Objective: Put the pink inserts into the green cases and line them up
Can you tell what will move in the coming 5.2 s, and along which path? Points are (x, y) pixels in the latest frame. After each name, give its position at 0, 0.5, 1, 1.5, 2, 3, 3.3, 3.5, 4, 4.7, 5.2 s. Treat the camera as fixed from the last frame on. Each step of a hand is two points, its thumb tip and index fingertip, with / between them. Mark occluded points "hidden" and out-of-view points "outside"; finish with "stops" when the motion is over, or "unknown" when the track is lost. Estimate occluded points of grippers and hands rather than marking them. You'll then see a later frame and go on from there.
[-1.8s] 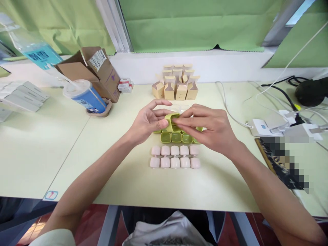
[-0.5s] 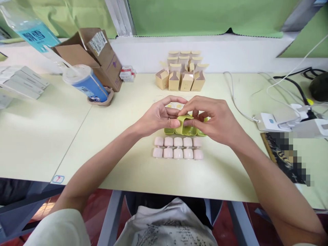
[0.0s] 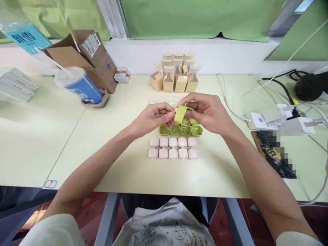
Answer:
green case: (182, 115) (176, 115) (166, 117) (142, 132) (129, 124) (154, 122) (154, 125) (155, 125) (155, 121) hidden hidden
green case: (153, 121) (153, 121) (153, 121) (153, 121) (160, 115) (181, 98) (179, 99) (179, 99) (178, 101) (161, 105) (158, 101)
small yellow loop clip: (175, 109) (170, 111) (163, 109) hidden hidden hidden hidden hidden hidden hidden hidden
left hand: (180, 115)/(175, 117) (177, 106)/(170, 112) (169, 108)/(161, 111) (141, 127)/(137, 129) (126, 120)/(126, 122) (151, 116)/(149, 122) (152, 113)/(151, 119) (152, 123)/(150, 123) (153, 121)/(150, 122) (170, 111)/(167, 100) (162, 109)/(162, 91)
right hand: (177, 113)/(179, 110) (173, 112)/(174, 111) (168, 125)/(166, 114) (166, 119)/(163, 123) (152, 123)/(149, 129) (180, 96)/(179, 96) (178, 96)/(177, 97) (178, 97)/(177, 98) (179, 99)/(176, 99) (168, 106)/(163, 101) (202, 121)/(208, 116)

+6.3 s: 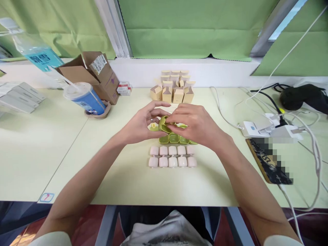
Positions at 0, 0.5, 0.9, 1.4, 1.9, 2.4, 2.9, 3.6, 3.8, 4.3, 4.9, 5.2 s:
green case: (165, 124) (159, 134) (156, 139) (158, 140) (160, 133) (157, 136) (158, 131) (160, 130) (161, 128) (161, 129) (159, 131) (158, 133)
small yellow loop clip: (167, 122) (162, 130) (157, 137) (158, 137) (158, 136) (158, 136) hidden hidden hidden hidden (161, 131) (160, 133)
left hand: (167, 135)/(170, 107) (153, 147)/(171, 114) (147, 150)/(169, 119) (153, 148)/(166, 126) (157, 136)/(172, 117) (150, 145)/(165, 125) (155, 136)/(164, 123) (157, 134)/(166, 119) (155, 133)/(169, 111) (159, 130)/(171, 111) (157, 136)/(170, 113) (155, 138)/(168, 116)
right hand: (169, 121)/(166, 127) (163, 131)/(161, 133) (164, 130)/(166, 140) (162, 134)/(169, 143) (160, 129)/(159, 132) (160, 133)/(161, 137) (161, 129)/(159, 132) (162, 124)/(163, 132) (165, 121)/(164, 127) (168, 124)/(171, 131) (165, 129)/(166, 139) (166, 127)/(163, 139)

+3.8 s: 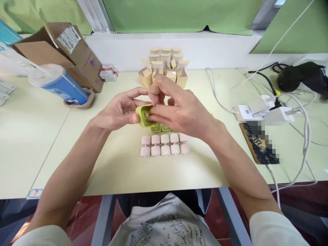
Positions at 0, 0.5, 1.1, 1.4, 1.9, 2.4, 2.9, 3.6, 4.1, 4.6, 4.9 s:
green case: (146, 115) (145, 116) (144, 119) (143, 121) (146, 125) (145, 106) (147, 98) (151, 89) (153, 101) (144, 131) (144, 129)
small yellow loop clip: hidden hidden (146, 119) (145, 121) hidden hidden hidden hidden (148, 99) hidden hidden
left hand: (137, 121)/(155, 96) (142, 118)/(158, 96) (141, 125)/(158, 99) (139, 127)/(155, 102) (143, 125)/(160, 104) (138, 106)/(150, 99) (139, 98)/(151, 96) (150, 89)/(147, 103) (146, 96)/(140, 110) (137, 126)/(132, 130) (139, 125)/(134, 130)
right hand: (150, 108)/(149, 114) (153, 111)/(157, 119) (150, 116)/(152, 128) (150, 113)/(149, 129) (149, 121)/(149, 135) (151, 119)/(144, 111) (150, 110)/(148, 103) (153, 104)/(148, 86) (148, 116)/(143, 94) (153, 104)/(149, 102) (156, 101)/(154, 107)

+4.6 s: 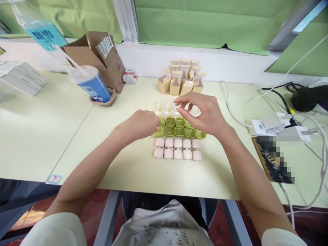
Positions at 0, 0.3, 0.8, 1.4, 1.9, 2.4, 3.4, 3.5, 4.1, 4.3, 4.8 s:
small yellow loop clip: hidden hidden hidden hidden hidden hidden (214, 129) (214, 129) (215, 134) (215, 136) (216, 141)
left hand: (154, 126)/(149, 130) (156, 126)/(150, 130) (158, 124)/(153, 127) (157, 120)/(157, 125) (161, 122)/(157, 123) (150, 152)/(151, 152) (147, 158)/(148, 161) (146, 159)/(148, 161) (148, 160)/(149, 164) (152, 153)/(153, 155) (169, 131)/(168, 134)
right hand: (179, 108)/(174, 106) (181, 106)/(177, 111) (181, 106)/(178, 112) (182, 107)/(178, 112) (192, 100)/(188, 105) (234, 142)/(227, 144) (223, 143)/(218, 138) (218, 136)/(216, 132) (216, 134)/(214, 135) (221, 135)/(216, 134) (220, 142)/(215, 143)

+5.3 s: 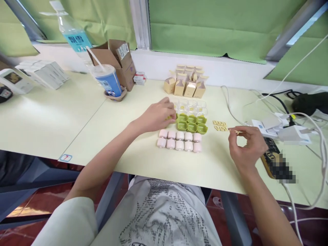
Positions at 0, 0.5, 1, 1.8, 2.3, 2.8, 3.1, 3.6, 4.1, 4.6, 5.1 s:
green case: (173, 118) (178, 111) (176, 120) (173, 123) (174, 123) (175, 124) (173, 122) stops
small yellow loop clip: (229, 129) (193, 96) (184, 111) hidden hidden hidden hidden hidden hidden hidden hidden
left hand: (174, 119)/(172, 122) (173, 109)/(171, 109) (174, 115)/(179, 110) (173, 115)/(179, 115) (173, 115)/(179, 116) (172, 117)/(180, 118) (170, 115)/(178, 115) (170, 114)/(176, 112) (169, 114)/(176, 112) (170, 118)/(180, 117) (169, 116)/(179, 116)
right hand: (230, 130)/(232, 129) (191, 96)/(189, 92) (186, 112)/(185, 116) (178, 119)/(180, 126) (176, 124)/(177, 126) (181, 124)/(177, 128) (180, 123)/(177, 127) (180, 117)/(176, 122) (176, 118)/(174, 124) (183, 118)/(179, 127) (179, 120)/(177, 126)

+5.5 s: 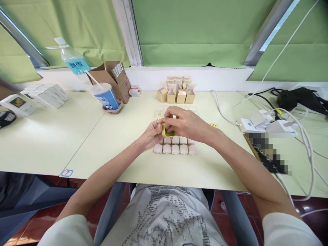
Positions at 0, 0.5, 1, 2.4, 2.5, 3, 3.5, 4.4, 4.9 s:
green case: (167, 131) (171, 126) (164, 126) (186, 108) (187, 108) (171, 122) stops
green case: hidden hidden hidden (167, 125) (165, 124) (151, 115) (151, 119) (153, 119) (151, 117)
small yellow loop clip: hidden hidden hidden (185, 102) (187, 101) (174, 110) (165, 116) (167, 118) hidden
left hand: (163, 125)/(169, 128) (169, 125)/(171, 124) (165, 119)/(162, 122) (167, 124)/(166, 124) (168, 126)/(167, 126) (150, 116)/(148, 117) (149, 118)/(149, 121) (152, 120)/(150, 122) (149, 118)/(147, 120)
right hand: (171, 124)/(168, 129) (171, 122)/(164, 122) (170, 122)/(159, 123) (186, 100)/(184, 100) (185, 100)/(184, 100) (174, 115)/(172, 116) (170, 119)/(166, 121) (168, 120)/(166, 121) (168, 125)/(167, 123)

